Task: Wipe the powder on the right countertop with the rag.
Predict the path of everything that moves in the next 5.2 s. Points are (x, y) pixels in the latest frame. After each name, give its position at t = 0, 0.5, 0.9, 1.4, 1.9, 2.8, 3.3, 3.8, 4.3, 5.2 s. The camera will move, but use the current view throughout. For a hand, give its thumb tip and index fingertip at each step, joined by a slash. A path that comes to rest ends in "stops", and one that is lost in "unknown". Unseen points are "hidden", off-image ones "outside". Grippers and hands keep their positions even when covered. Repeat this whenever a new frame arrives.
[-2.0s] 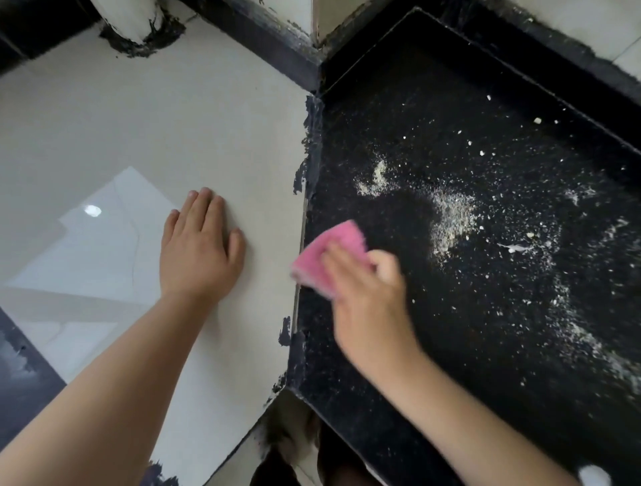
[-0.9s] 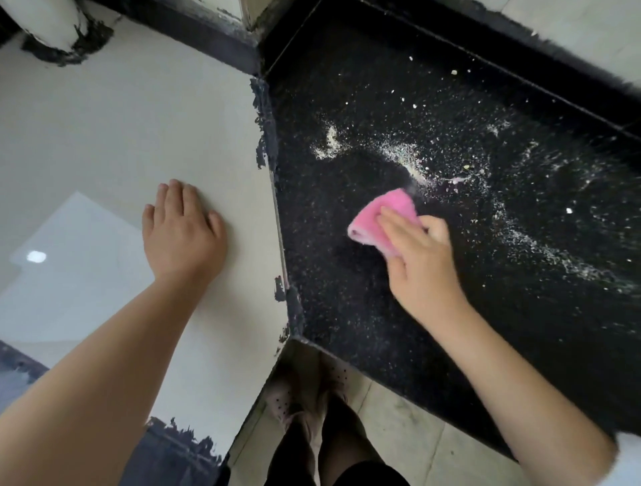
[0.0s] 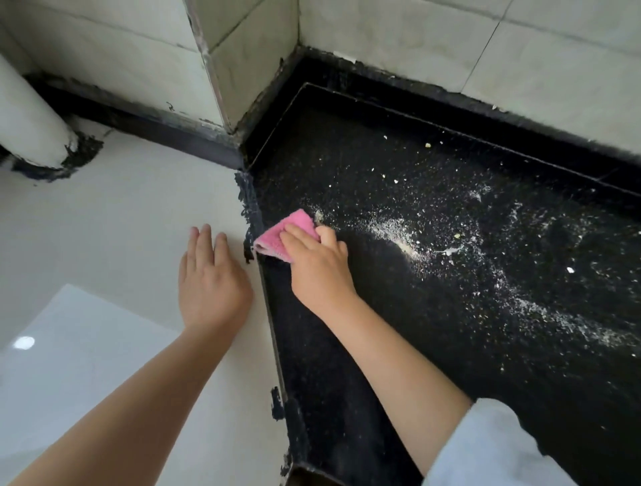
pink folded rag: (285, 234) (286, 203) (409, 179) (330, 176) (248, 181) (380, 141) (315, 102) (346, 103) (439, 146) (465, 139)
left hand: (224, 259)/(213, 233) (231, 233)/(208, 207) (228, 234)/(211, 214) (226, 236)/(212, 223) (228, 232)/(211, 226) (230, 228)/(217, 229) (269, 188)/(259, 184) (318, 170)/(303, 167) (315, 172)/(300, 166) (312, 172)/(301, 158)
right hand: (300, 253)/(282, 224) (301, 228)/(286, 203) (409, 196)/(411, 171) (335, 195)/(327, 167) (259, 190)/(237, 170) (380, 160)/(378, 136) (321, 119)/(312, 96) (355, 112)/(345, 101) (442, 158)/(440, 143) (472, 154)/(468, 139)

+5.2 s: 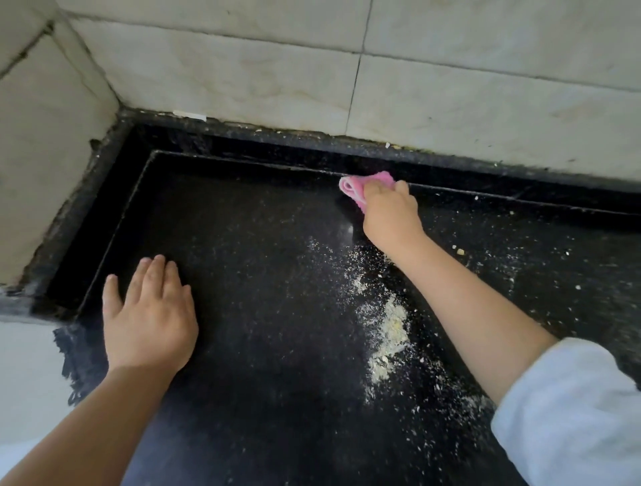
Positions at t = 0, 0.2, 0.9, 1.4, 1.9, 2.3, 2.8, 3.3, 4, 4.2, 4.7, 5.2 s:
pink folded rag: (366, 187) (425, 227) (423, 212) (358, 223) (293, 261) (411, 233) (252, 277) (362, 327) (329, 373) (362, 324) outside (408, 478)
left hand: (180, 287)/(164, 266) (228, 287)/(207, 268) (278, 279)/(262, 254) (219, 324)/(201, 293) (247, 323)/(227, 292) (237, 329)/(216, 291) (181, 434)/(153, 394) (254, 422)/(226, 377) (242, 458)/(227, 402) outside/(179, 476) outside outside
right hand: (377, 205)/(370, 184) (435, 239)/(432, 224) (426, 230)/(418, 208) (368, 241)/(359, 208) (309, 276)/(291, 248) (413, 252)/(407, 223) (263, 297)/(247, 258) (369, 349)/(358, 316) (339, 393)/(316, 353) (374, 345)/(356, 309) outside outside/(407, 473)

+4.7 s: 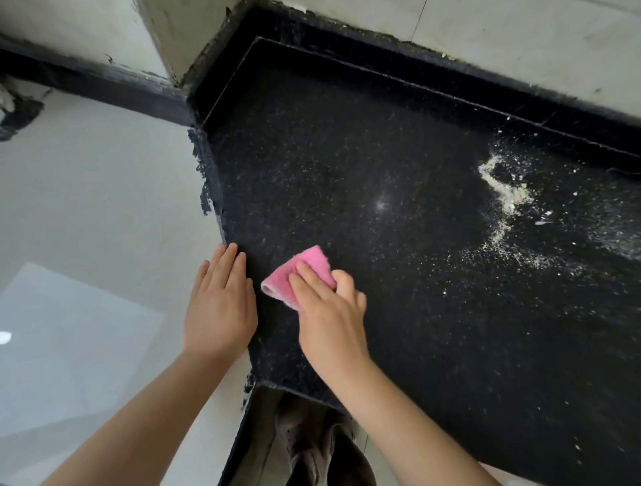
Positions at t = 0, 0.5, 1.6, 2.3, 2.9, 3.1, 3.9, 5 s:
pink folded rag: (297, 276) (411, 252) (523, 248) (486, 318) (534, 266) (433, 383) (557, 461) (536, 277)
left hand: (249, 277)/(235, 264) (260, 269)/(249, 246) (412, 250)/(398, 220) (406, 256)/(392, 224) (379, 335)/(368, 301) (390, 345)/(360, 308) (405, 339)/(384, 298) (433, 290)/(416, 256)
right hand: (302, 311)/(289, 276) (415, 282)/(411, 247) (530, 265)/(512, 244) (509, 344)/(476, 315) (534, 281)/(522, 263) (461, 415)/(422, 379) (584, 485)/(539, 452) (560, 290)/(529, 270)

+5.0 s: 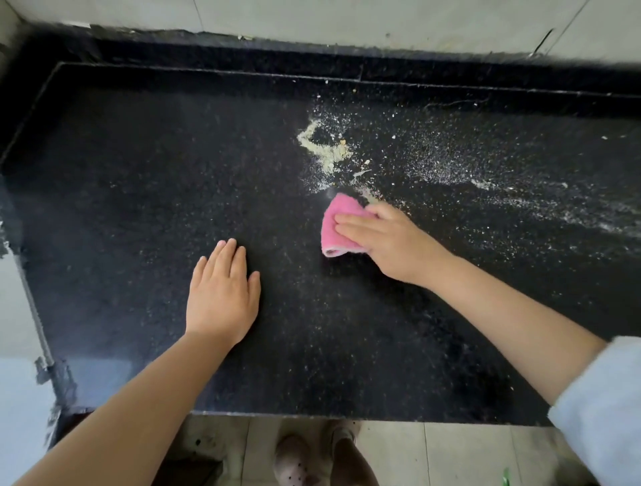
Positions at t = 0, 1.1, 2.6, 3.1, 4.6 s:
pink folded rag: (345, 225) (333, 159) (315, 102) (317, 89) (377, 97)
left hand: (251, 266)/(236, 238) (211, 197)/(197, 180) (217, 107)/(211, 90) (217, 110)/(213, 96) (219, 106)/(212, 91)
right hand: (363, 232)/(341, 220) (344, 178)/(332, 161) (319, 129)/(312, 100) (318, 98)/(315, 84) (378, 103)/(376, 103)

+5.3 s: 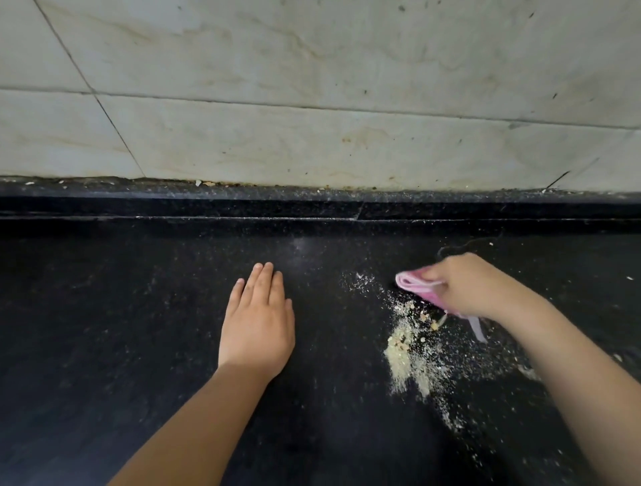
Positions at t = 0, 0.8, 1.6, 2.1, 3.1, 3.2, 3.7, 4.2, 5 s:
pink folded rag: (421, 285) (425, 224) (384, 246) (388, 254) (317, 256) (371, 267) (297, 244) (395, 268) (331, 328)
left hand: (288, 295)/(272, 277) (281, 298)/(264, 285) (281, 297)/(265, 282) (282, 296)/(266, 281) (281, 295)/(267, 280) (282, 296)/(267, 282) (280, 294)/(265, 274) (275, 287)/(266, 259) (269, 291)/(254, 267)
right hand: (421, 287)/(409, 289) (439, 235)/(432, 231) (397, 244)/(403, 256) (400, 258)/(380, 254) (325, 276)/(313, 238) (380, 294)/(367, 260) (308, 258)/(287, 230) (405, 289)/(384, 265) (349, 361)/(322, 332)

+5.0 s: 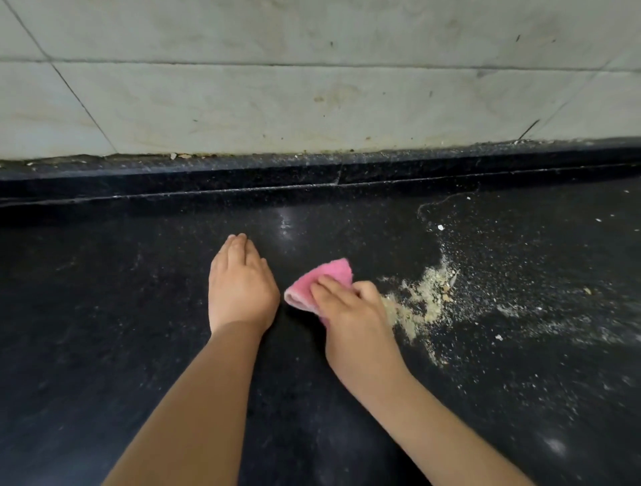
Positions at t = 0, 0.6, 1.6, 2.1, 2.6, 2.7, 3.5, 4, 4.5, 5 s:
pink folded rag: (319, 286) (374, 345) (508, 329) (521, 348) (530, 453) (528, 379) (571, 365) (565, 385) outside outside
left hand: (256, 258)/(239, 237) (288, 298)/(274, 266) (349, 373)/(328, 336) (408, 401)/(379, 361) (426, 410)/(395, 369) (425, 409)/(394, 368) (428, 409)/(394, 368) (415, 410)/(394, 371) outside outside
right hand: (338, 313)/(311, 291) (401, 375)/(369, 343) (531, 352)/(498, 325) (537, 370)/(507, 347) (554, 470)/(512, 447) (545, 401)/(519, 378) (587, 379)/(551, 359) (592, 411)/(544, 379) outside outside

